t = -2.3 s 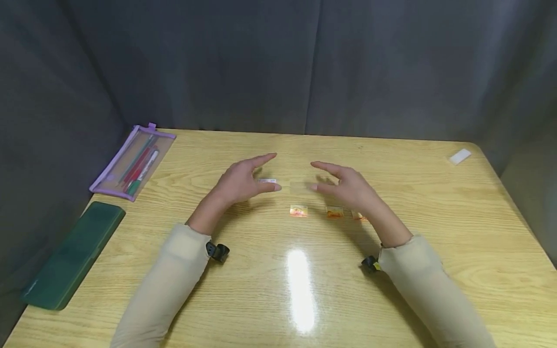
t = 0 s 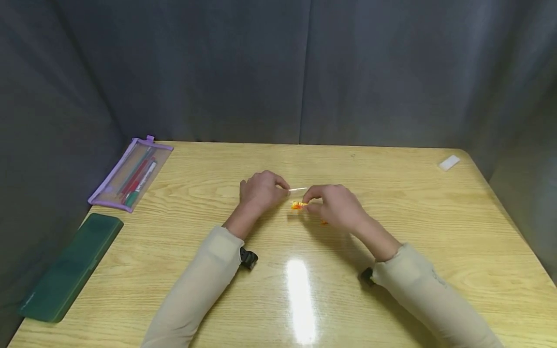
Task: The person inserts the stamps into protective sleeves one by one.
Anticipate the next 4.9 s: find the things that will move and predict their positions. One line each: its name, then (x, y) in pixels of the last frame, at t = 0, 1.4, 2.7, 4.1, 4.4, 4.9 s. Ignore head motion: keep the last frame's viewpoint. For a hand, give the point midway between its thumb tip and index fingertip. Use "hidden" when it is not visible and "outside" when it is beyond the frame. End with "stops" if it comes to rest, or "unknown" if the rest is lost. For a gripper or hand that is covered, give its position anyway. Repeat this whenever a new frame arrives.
clear plastic sleeve: (296, 190) (295, 170) (296, 174) stops
orange and yellow stamp: (299, 206) (322, 171) (318, 175) stops
left hand: (289, 190) (292, 174) (293, 175) (296, 179) (296, 178) (296, 173)
right hand: (304, 204) (325, 169) (320, 173) stops

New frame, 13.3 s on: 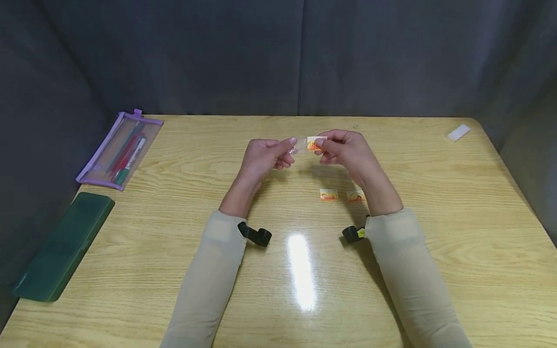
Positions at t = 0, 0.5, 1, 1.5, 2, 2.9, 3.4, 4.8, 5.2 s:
right hand: (315, 143) (313, 144) (314, 143) (314, 141) (312, 148) (312, 150) (313, 146) (311, 155) (312, 155)

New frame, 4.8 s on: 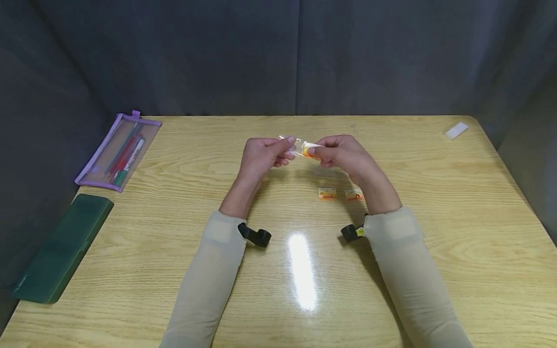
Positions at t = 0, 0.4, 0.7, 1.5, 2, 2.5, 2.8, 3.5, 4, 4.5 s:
clear plastic sleeve: (294, 146) (295, 149) (294, 150) (295, 149) (294, 148) (294, 148) (293, 146) (293, 146) (288, 137) (298, 135)
orange and yellow stamp: (312, 151) (312, 151) (312, 151) (311, 151) (312, 152) (312, 152) (312, 148) (316, 145) (323, 137) (321, 136)
right hand: (310, 154) (311, 154) (310, 155) (309, 153) (309, 155) (310, 154) (309, 151) (313, 146) (320, 138) (324, 136)

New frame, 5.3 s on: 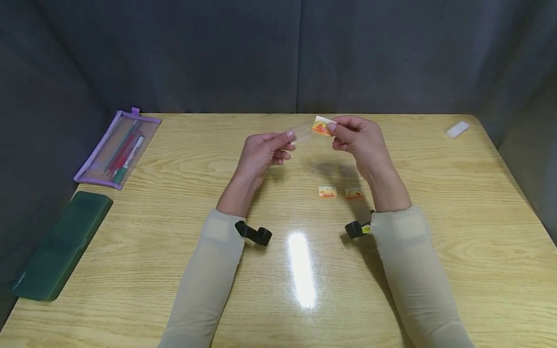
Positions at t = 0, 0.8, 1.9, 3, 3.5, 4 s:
clear plastic sleeve: (300, 132) (299, 138) (304, 143) stops
orange and yellow stamp: (323, 127) (318, 138) (308, 144) stops
right hand: (327, 128) (320, 139) (316, 141) stops

